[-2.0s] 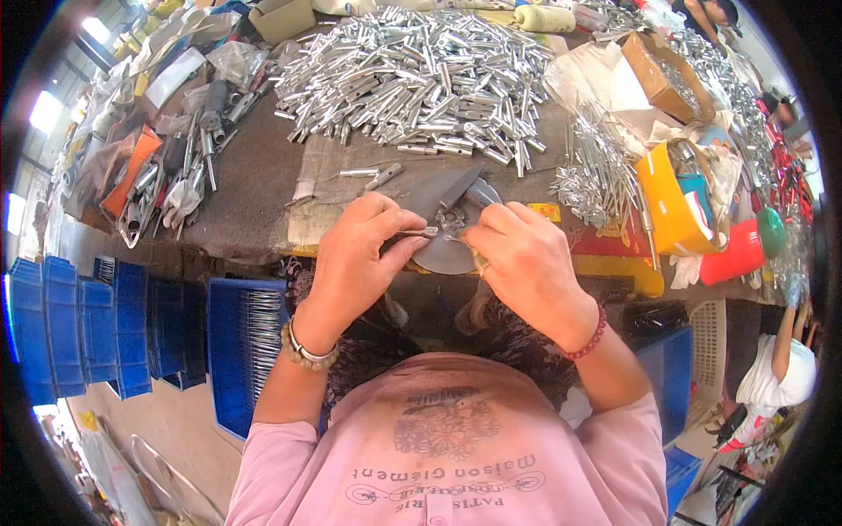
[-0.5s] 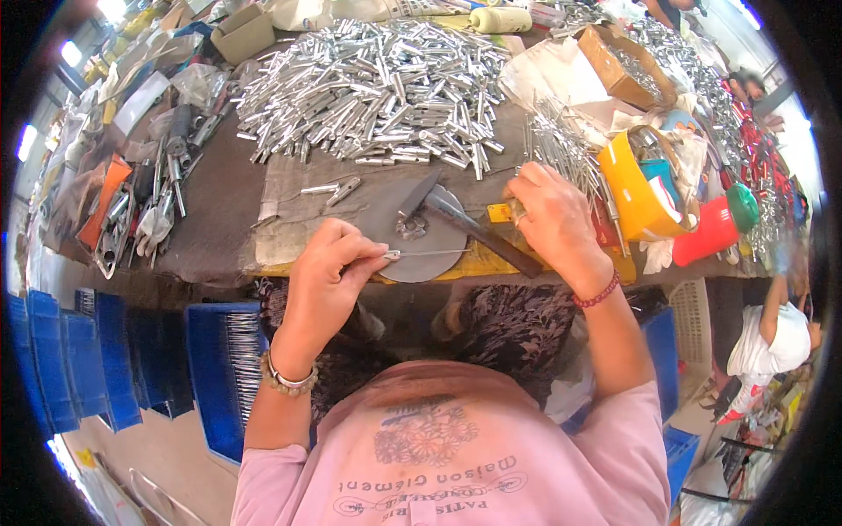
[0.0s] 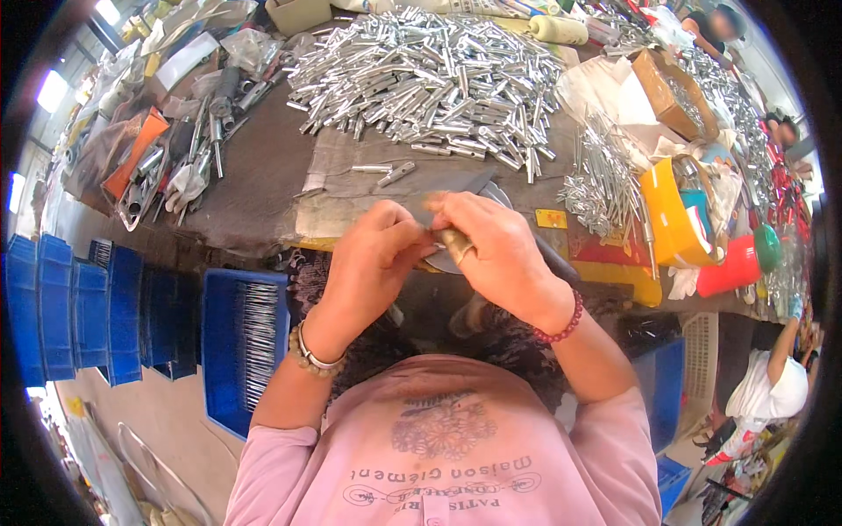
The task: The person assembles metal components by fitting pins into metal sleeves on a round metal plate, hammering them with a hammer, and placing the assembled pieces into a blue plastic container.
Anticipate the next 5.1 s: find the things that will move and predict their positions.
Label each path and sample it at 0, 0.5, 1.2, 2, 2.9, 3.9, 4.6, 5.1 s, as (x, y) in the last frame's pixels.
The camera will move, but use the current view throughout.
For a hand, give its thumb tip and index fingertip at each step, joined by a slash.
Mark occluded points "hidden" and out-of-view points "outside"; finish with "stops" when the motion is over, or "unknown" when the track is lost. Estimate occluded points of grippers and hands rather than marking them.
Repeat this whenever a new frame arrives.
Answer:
dark-handled hammer: (497, 196) (497, 196) (497, 196) (483, 254) (481, 252) (499, 216) (532, 189) (527, 177)
silver metal sleeve: (426, 241) (435, 246) (425, 249) (425, 243) (424, 246) (428, 241) (443, 188) (443, 191)
thin metal pin: hidden hidden (459, 252) hidden hidden (479, 250) (487, 180) (488, 183)
left hand: (423, 248)/(423, 236) (426, 246)/(423, 240) (421, 256)/(416, 244) (425, 250)/(424, 238) (424, 252)/(423, 241) (426, 249)/(420, 238) (438, 193)/(432, 187) (440, 197)/(433, 191)
right hand: (451, 231)/(436, 207) (462, 237)/(450, 212) (489, 235)/(486, 203) (507, 277)/(493, 254) (502, 281)/(482, 252) (526, 249)/(522, 221) (543, 233)/(542, 182) (543, 226)/(532, 177)

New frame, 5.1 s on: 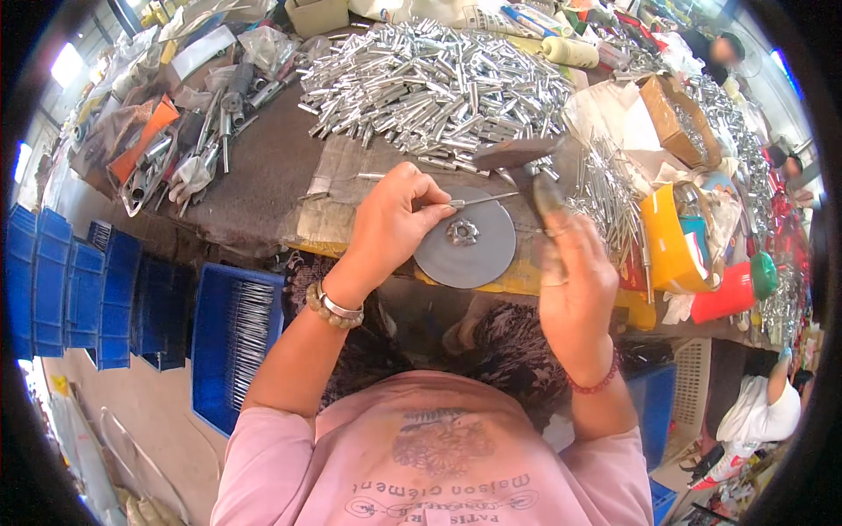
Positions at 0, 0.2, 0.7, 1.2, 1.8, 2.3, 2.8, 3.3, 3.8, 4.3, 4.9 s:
dark-handled hammer: (531, 195) (507, 202) (527, 191) (510, 222) stops
silver metal sleeve: (447, 204) (448, 202) (447, 207) (433, 258) (438, 261) (349, 261) hidden hidden hidden hidden hidden
thin metal pin: (492, 199) (477, 202) (487, 206) (481, 278) (450, 305) (372, 319) hidden hidden hidden hidden hidden
left hand: (443, 210)/(437, 203) (443, 210)/(438, 204) (443, 213)/(440, 205) (430, 263)/(429, 250) (422, 281)/(410, 239) (354, 285)/(330, 249) (255, 350)/(246, 350) (256, 340)/(251, 336) (241, 338)/(245, 336) stops
right hand: (544, 244)/(537, 195) (526, 253)/(505, 212) (528, 241)/(522, 193) (524, 248)/(525, 222) (452, 335)/(448, 323) (485, 291)/(481, 263) (510, 252)/(507, 236) (514, 254)/(511, 234) stops

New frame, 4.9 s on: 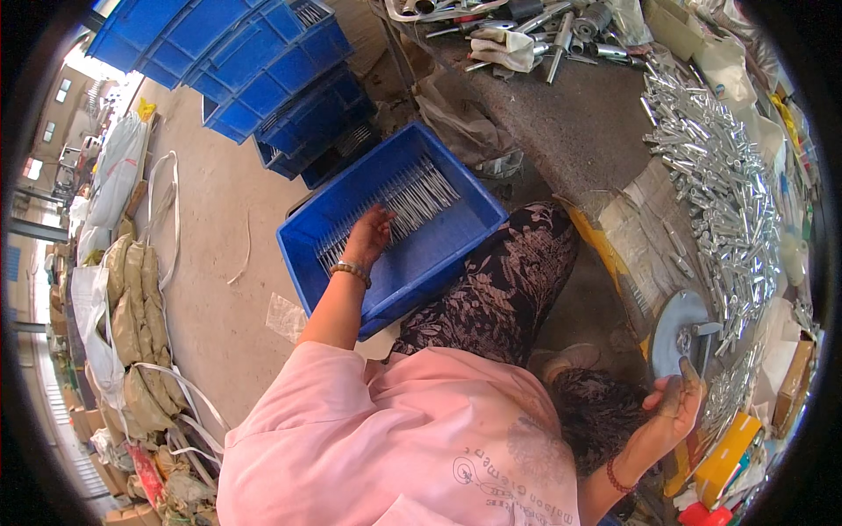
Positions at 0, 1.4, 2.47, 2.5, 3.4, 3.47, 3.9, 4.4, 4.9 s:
silver metal sleeve: hidden hidden hidden hidden hidden hidden (683, 242) (685, 299) (667, 327)
left hand: (379, 209)/(380, 204) (376, 210)/(379, 209) (376, 211)/(373, 203) (376, 212)/(371, 203) (355, 202)/(337, 196) (373, 181)/(365, 180) (657, 232)/(674, 223) (669, 288)/(678, 281) (655, 324)/(662, 316)

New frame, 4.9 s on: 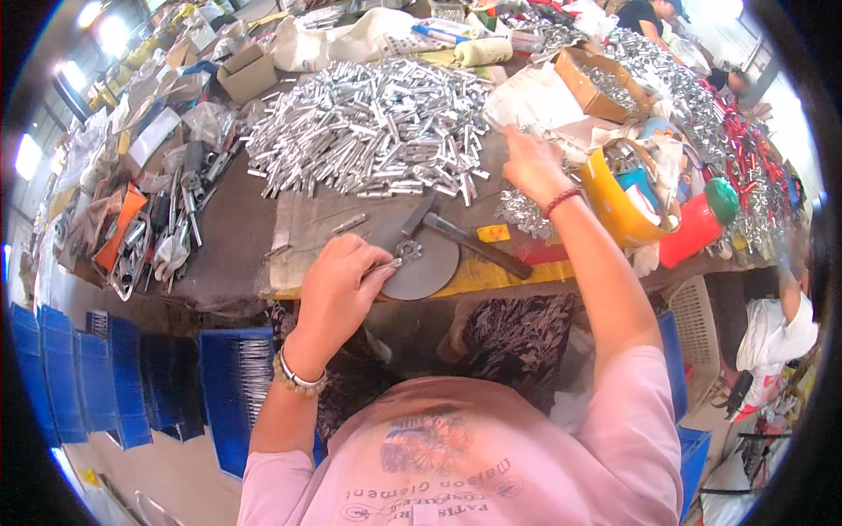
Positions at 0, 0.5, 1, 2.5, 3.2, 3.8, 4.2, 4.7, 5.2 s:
dark-handled hammer: (463, 238) (463, 238) (463, 238) (463, 238) (463, 238) (452, 227) (446, 254) (460, 240) (453, 231)
left hand: (385, 272)/(380, 263) (384, 275)/(381, 265) (384, 282)/(380, 271) (389, 283)/(386, 275) (388, 285)/(388, 272) (389, 282)/(385, 273) (389, 282)/(386, 272) (387, 284)/(390, 266) (381, 288)/(399, 264)
right hand: (515, 163)/(511, 141) (451, 272)/(450, 265) (445, 271)/(444, 273) (512, 210)/(508, 202) (417, 271)/(415, 262) (481, 252)/(469, 226) (476, 278)/(452, 259) (487, 262)/(468, 231) (472, 267)/(466, 255)

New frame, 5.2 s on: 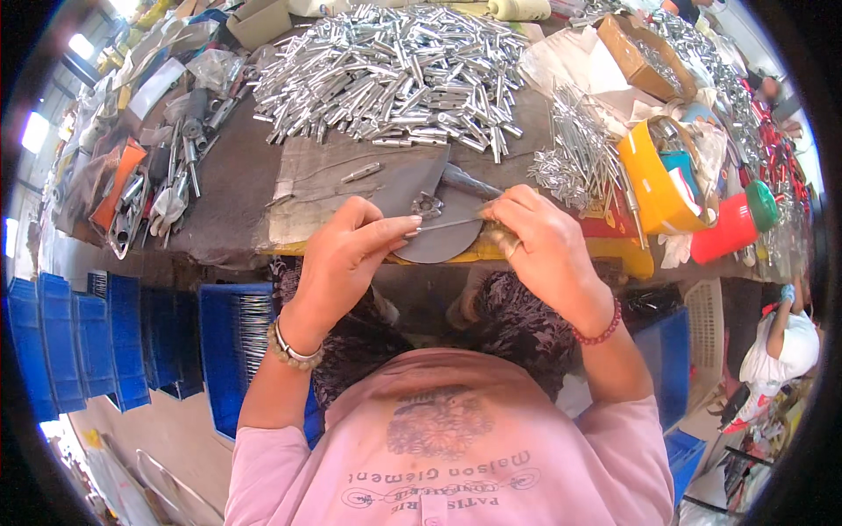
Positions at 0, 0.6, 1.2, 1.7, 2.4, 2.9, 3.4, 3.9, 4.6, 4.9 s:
dark-handled hammer: (476, 188) (476, 188) (476, 188) (478, 187) (484, 217) (504, 206) (486, 196) (469, 191) stops
silver metal sleeve: (405, 233) (403, 232) (399, 234) (400, 235) (403, 232) (400, 231) (401, 234) (403, 246) (353, 242) (239, 325)
thin metal pin: (454, 224) (448, 233) (439, 232) (449, 233) (452, 231) (449, 236) (450, 223) (439, 266) (384, 300) hidden
left hand: (392, 246)/(414, 221) (391, 245)/(412, 220) (386, 242)/(407, 219) (398, 244)/(407, 223) (398, 243)/(395, 229) (394, 242)/(394, 228) (395, 243)/(394, 228) (392, 247)/(398, 227) (367, 268)/(337, 229) (248, 331)/(230, 324)
right hand: (497, 231)/(492, 217) (490, 234)/(483, 225) (477, 234)/(467, 227) (506, 206)/(493, 183) (509, 249)/(487, 228) (517, 247)/(503, 216) (500, 232)/(486, 194) (466, 286)/(464, 266) (438, 312)/(426, 274) (473, 236)/(469, 202)

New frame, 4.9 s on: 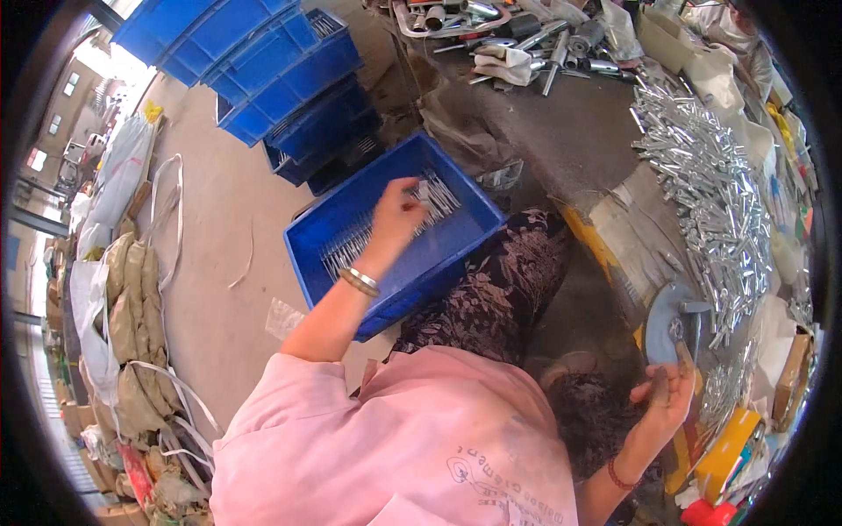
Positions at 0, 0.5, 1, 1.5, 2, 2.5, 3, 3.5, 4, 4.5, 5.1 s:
silver metal sleeve: (671, 259) (671, 259) (671, 259) (666, 254) (660, 273) (655, 307) (652, 318) (648, 316) (648, 317) (642, 314) (641, 313)
thin metal pin: hidden hidden hidden hidden hidden hidden (669, 346) (659, 343) (654, 334) (652, 342) (648, 341)
left hand: (427, 208)/(417, 184) (388, 219)/(376, 206) (401, 157)/(401, 159) (659, 257)/(667, 248) (649, 272)/(657, 267) (646, 308)/(652, 303) (642, 317)/(650, 309) (637, 316)/(648, 308) (637, 315)/(646, 308) (630, 312)/(641, 305) (631, 311)/(640, 303)
right hand: (661, 370)/(677, 347) (664, 374)/(677, 356) (645, 368)/(651, 353) (646, 395)/(656, 388) (729, 350)/(730, 353) (728, 333)/(727, 336) (672, 371)/(675, 363) (663, 369)/(665, 366) (655, 364)/(658, 357) (709, 385)/(712, 381) (698, 371)/(708, 367)

